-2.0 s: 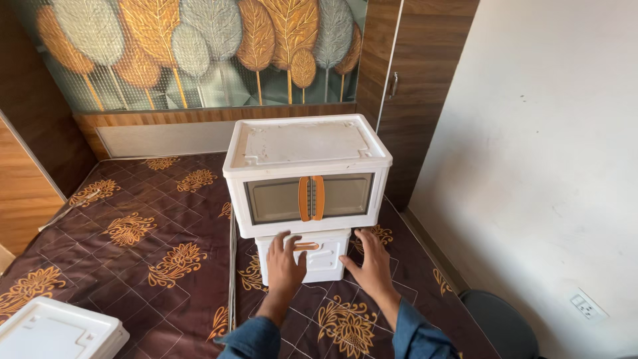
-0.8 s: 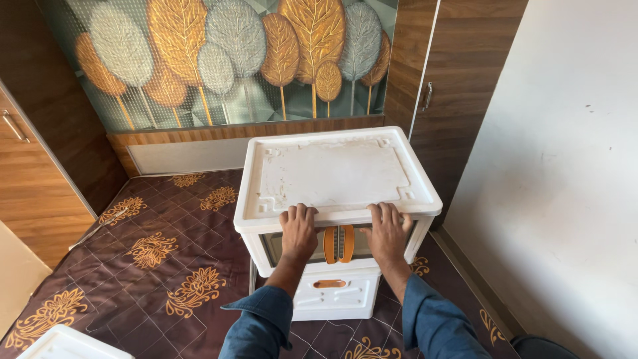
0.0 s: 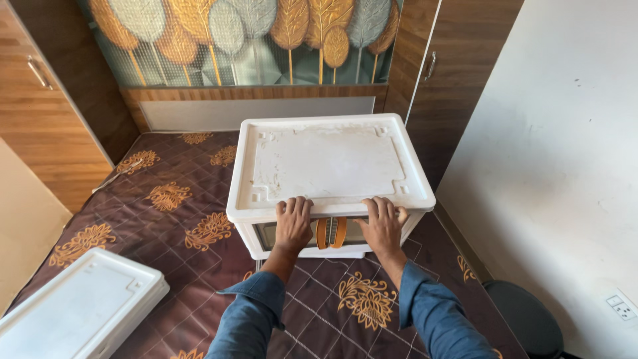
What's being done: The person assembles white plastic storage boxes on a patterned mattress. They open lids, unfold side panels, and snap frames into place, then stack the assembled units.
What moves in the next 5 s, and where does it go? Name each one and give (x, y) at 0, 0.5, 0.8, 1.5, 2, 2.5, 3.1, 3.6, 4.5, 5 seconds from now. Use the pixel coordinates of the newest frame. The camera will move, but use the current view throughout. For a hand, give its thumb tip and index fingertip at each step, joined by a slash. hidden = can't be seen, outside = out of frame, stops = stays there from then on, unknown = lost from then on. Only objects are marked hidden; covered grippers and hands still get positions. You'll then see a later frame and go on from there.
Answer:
white foldable storage box with orange-handled doors: (329, 227) (326, 265) (309, 290) outside outside outside outside outside outside outside
white plastic box lid: (327, 163) (321, 191) (306, 209) (265, 320) (265, 315) (240, 300) (237, 288) (224, 291) (253, 296) (260, 296)
left hand: (305, 217)/(309, 202) (296, 258)/(301, 243) (279, 278)/(283, 263) outside outside outside/(233, 358) (168, 331)/(161, 322) (159, 327)/(151, 318) (239, 343)/(247, 352) (272, 343)/(278, 339)
right hand: (356, 221)/(366, 200) (353, 255)/(364, 237) (340, 277)/(355, 261) outside outside outside/(287, 357) outside/(142, 347) outside/(139, 351) outside/(245, 358) outside/(306, 353)

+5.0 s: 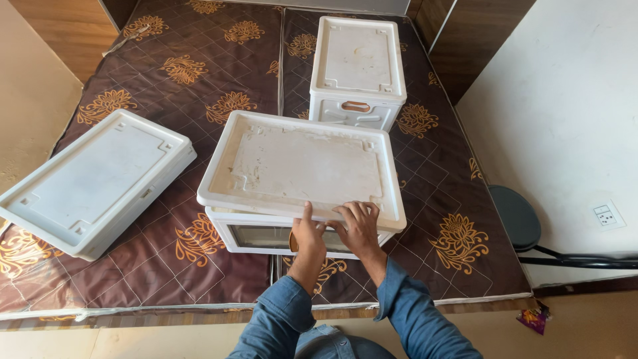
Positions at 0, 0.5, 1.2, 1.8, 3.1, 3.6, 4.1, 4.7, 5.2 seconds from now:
white plastic box lid: (304, 167) (308, 166) (315, 164) (313, 168) (312, 169) (308, 167) (315, 154) (361, 147) (448, 177)
left hand: (305, 205)/(307, 205) (313, 204)/(314, 205) (335, 214)/(320, 214) (302, 206)/(294, 213) (291, 203)/(286, 203) (288, 197)/(285, 198) (288, 195)/(286, 193) (335, 186)/(335, 187) (417, 210)/(413, 204)
right hand: (326, 222)/(336, 209) (354, 224)/(361, 209) (357, 220)/(364, 203) (368, 220)/(367, 205) (366, 215)/(355, 230) (355, 205)/(358, 198) (359, 195)/(361, 188) (410, 202)/(409, 194) (488, 246)/(485, 239)

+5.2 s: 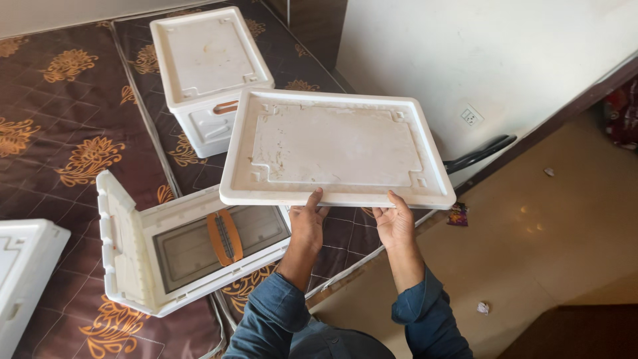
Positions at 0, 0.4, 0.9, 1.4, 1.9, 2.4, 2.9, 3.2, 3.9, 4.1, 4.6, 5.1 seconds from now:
white foldable storage box with orange-handled doors: (204, 241) (204, 241) (204, 241) (204, 241) (204, 241) (204, 241) (204, 241) (218, 229) stops
white plastic box lid: (334, 146) (372, 148) (390, 165) (391, 177) (378, 171) (387, 172) stops
left hand: (319, 191)/(315, 185) (351, 183)/(348, 177) (365, 187)/(360, 184) (382, 207)/(365, 197) (363, 196)/(351, 184) (362, 197)/(346, 190) (340, 194)/(323, 184) (303, 201)/(285, 193) (240, 252)/(220, 243) (244, 261)/(219, 252) (250, 263)/(221, 252) (256, 275)/(229, 261)
right hand: (392, 193)/(389, 186) (418, 202)/(416, 198) (423, 214)/(422, 212) (402, 215)/(405, 210) (390, 231)/(378, 232) (376, 230)/(370, 233) (339, 211)/(333, 206) (302, 220)/(297, 218) (265, 247)/(265, 239) (258, 259)/(251, 243) stops

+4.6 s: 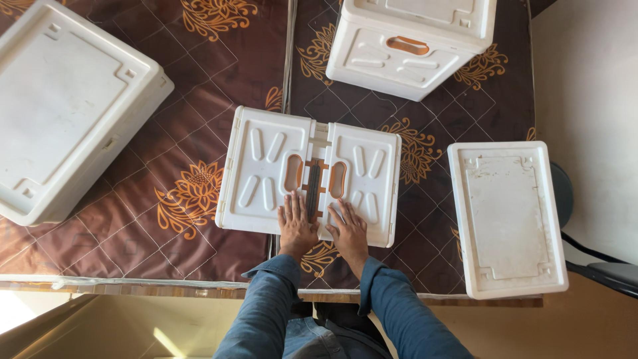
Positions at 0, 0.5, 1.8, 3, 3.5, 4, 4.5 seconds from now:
left hand: (318, 222)/(298, 195) (317, 236)/(301, 207) (276, 220)/(271, 203) (232, 196)/(223, 178) (234, 207)/(215, 213) (268, 200)/(264, 200) (235, 189)/(236, 183)
right hand: (327, 226)/(330, 206) (326, 227)/(330, 206) (299, 222)/(307, 207) (169, 185)/(189, 172) (202, 203)/(210, 185) (294, 226)/(296, 213) (276, 222)/(280, 207)

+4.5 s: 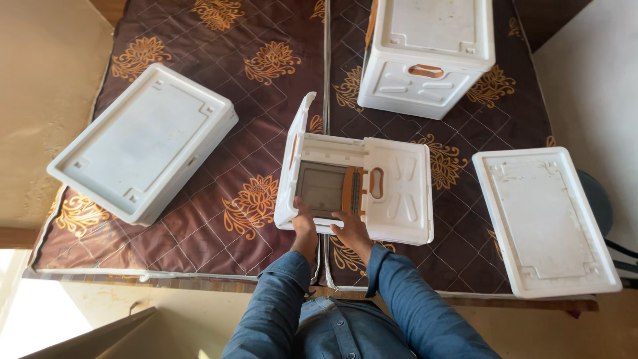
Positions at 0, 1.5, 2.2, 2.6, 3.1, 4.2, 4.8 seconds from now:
white foldable storage box with orange-handled doors: (354, 186) (351, 185) (372, 189) (372, 187) (382, 188) (377, 189) (373, 189)
left hand: (297, 198)/(294, 196) (351, 201)/(352, 202) (415, 203)/(417, 203) (440, 207)/(439, 205) (437, 206)/(436, 203) (349, 201)/(338, 184) (365, 197)/(357, 180)
right hand: (331, 226)/(334, 214) (367, 225)/(375, 214) (452, 208)/(454, 202) (486, 209)/(484, 204) (487, 211)/(495, 203) (354, 206)/(358, 197) (368, 190)/(372, 177)

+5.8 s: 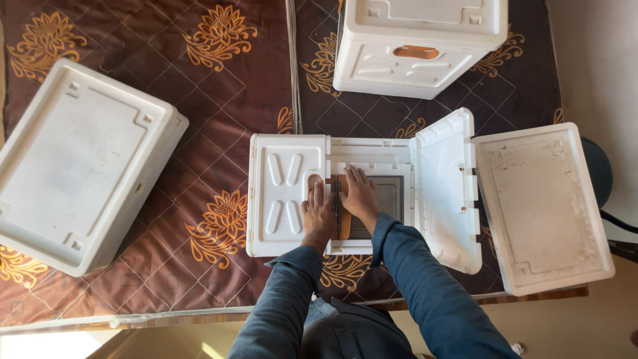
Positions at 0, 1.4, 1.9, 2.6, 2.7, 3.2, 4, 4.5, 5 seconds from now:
white foldable storage box with orange-handled doors: (349, 196) (343, 213) (339, 200) stops
left hand: (335, 215)/(332, 192) (378, 209)/(370, 193) (332, 209)/(329, 198) (345, 215)/(341, 204) (351, 219)/(347, 208) (392, 244)/(387, 229) (479, 255)/(468, 241) (478, 262)/(465, 248) (504, 253)/(478, 242)
right hand: (341, 195)/(347, 168) (403, 218)/(414, 198) (349, 231)/(361, 207) (366, 225)/(370, 213) (372, 231)/(376, 221) (415, 257)/(415, 248) (519, 268)/(518, 266) (516, 264)/(520, 274) (531, 263)/(523, 262)

